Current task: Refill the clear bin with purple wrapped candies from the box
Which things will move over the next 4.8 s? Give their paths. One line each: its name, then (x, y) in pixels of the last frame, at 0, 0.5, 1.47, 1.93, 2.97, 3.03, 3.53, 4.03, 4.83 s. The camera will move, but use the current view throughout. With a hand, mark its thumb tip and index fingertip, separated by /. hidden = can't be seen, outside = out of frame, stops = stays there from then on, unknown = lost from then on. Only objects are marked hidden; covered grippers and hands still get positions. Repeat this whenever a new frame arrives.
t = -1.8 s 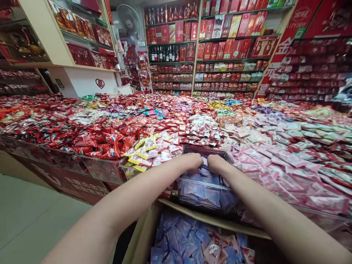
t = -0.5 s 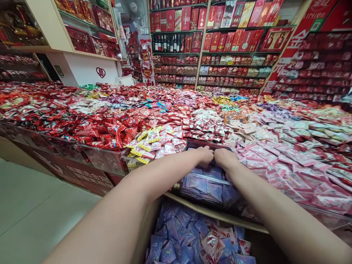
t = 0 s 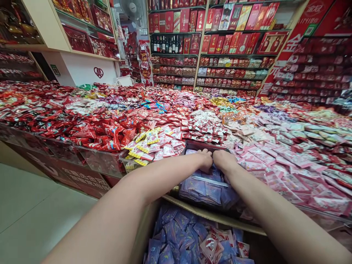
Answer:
left hand: (209, 175)/(212, 162) (209, 175)/(208, 163) (206, 168)/(209, 160) (206, 175)/(205, 164) (210, 175)/(210, 165) (211, 174)/(210, 164) (211, 161)/(207, 162) (207, 147)/(204, 147) (205, 152)/(203, 150)
right hand: (217, 156)/(214, 157) (218, 157)/(214, 157) (216, 158)/(213, 158) (219, 157)/(214, 157) (216, 159)/(214, 156) (216, 159)/(214, 155) (212, 160)/(209, 154) (210, 151)/(208, 151) (218, 153)/(215, 149)

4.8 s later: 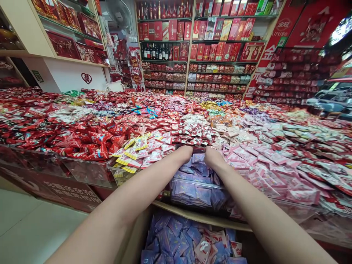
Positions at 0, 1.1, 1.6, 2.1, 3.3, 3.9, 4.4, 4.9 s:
bunch of purple wrapped candies: hidden hidden hidden hidden (201, 147) (208, 127) (196, 115) (171, 139)
purple wrapped candy: hidden hidden hidden hidden hidden hidden (201, 151) (211, 156)
left hand: (195, 157)/(193, 154) (194, 157)/(193, 155) (194, 159)/(192, 157) (193, 158)/(192, 155) (201, 152)/(203, 147) (208, 132)/(208, 130) (200, 119)/(197, 118) (181, 147)/(181, 138)
right hand: (208, 157)/(205, 153) (205, 160)/(203, 157) (205, 163)/(202, 161) (206, 165)/(205, 168) (204, 146)/(204, 147) (206, 161)/(205, 160) (206, 153)/(204, 150) (211, 169)/(210, 161)

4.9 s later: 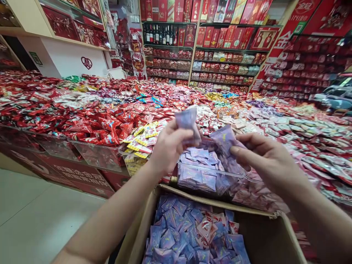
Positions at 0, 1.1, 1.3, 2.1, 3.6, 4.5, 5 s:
bunch of purple wrapped candies: (188, 123) (191, 205) (191, 206) (192, 209) (194, 211) (195, 214) (196, 216)
left hand: (198, 131)/(197, 122) (202, 212)/(193, 208) (201, 213)/(194, 209) (198, 217)/(195, 211) (196, 220)/(193, 214) (196, 222)/(194, 215) (197, 224)/(195, 217)
right hand: (225, 152)/(223, 147) (202, 150)/(199, 148) (201, 150)/(199, 150) (195, 159)/(194, 157) (189, 154)/(186, 155) (204, 161)/(203, 158) (203, 160)/(206, 159)

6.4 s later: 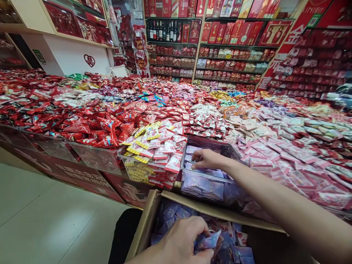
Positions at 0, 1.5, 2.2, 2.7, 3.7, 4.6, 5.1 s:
bunch of purple wrapped candies: (208, 241) (209, 251) (209, 253) (210, 255) (210, 256) (209, 256) (194, 242)
left hand: (205, 253)/(208, 241) outside/(208, 247) outside/(206, 250) outside/(207, 254) outside/(203, 256) outside/(205, 257) (211, 228)/(203, 199)
right hand: (192, 168)/(193, 162) (194, 161)/(198, 161) (192, 169)/(195, 162) (209, 157)/(211, 154) (220, 160)/(219, 157) (222, 156)/(220, 153) (208, 202)/(207, 199)

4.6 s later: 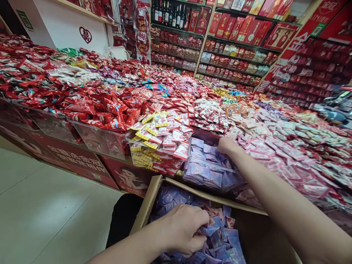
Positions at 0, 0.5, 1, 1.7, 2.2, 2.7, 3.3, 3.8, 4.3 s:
bunch of purple wrapped candies: (208, 230) (199, 217) (212, 231) (240, 183) hidden hidden hidden hidden hidden
purple wrapped candy: hidden (209, 197) (232, 199) (262, 167) hidden hidden hidden hidden hidden
left hand: (204, 241)/(205, 231) (214, 206)/(206, 183) (236, 207)/(232, 203) (241, 178)/(232, 171) (216, 148)/(214, 146) (214, 149)/(212, 146) stops
right hand: (221, 149)/(219, 147) (215, 184)/(212, 182) (243, 194)/(242, 188) (254, 169)/(257, 153) (224, 144)/(219, 143) (223, 147)/(219, 144) (227, 153)/(222, 146) (226, 141)/(225, 138) (226, 144)/(223, 143)

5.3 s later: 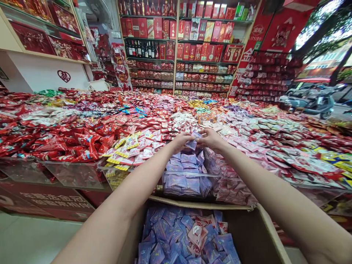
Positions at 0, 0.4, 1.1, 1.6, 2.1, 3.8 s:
left hand: (196, 134)/(195, 136) (196, 138)/(196, 141) (194, 160)/(194, 158) (196, 154)/(196, 153) unknown
right hand: (196, 140)/(197, 135) (201, 140)/(201, 140) (195, 151)/(194, 149) (197, 152)/(196, 152) (198, 155)/(196, 151) unknown

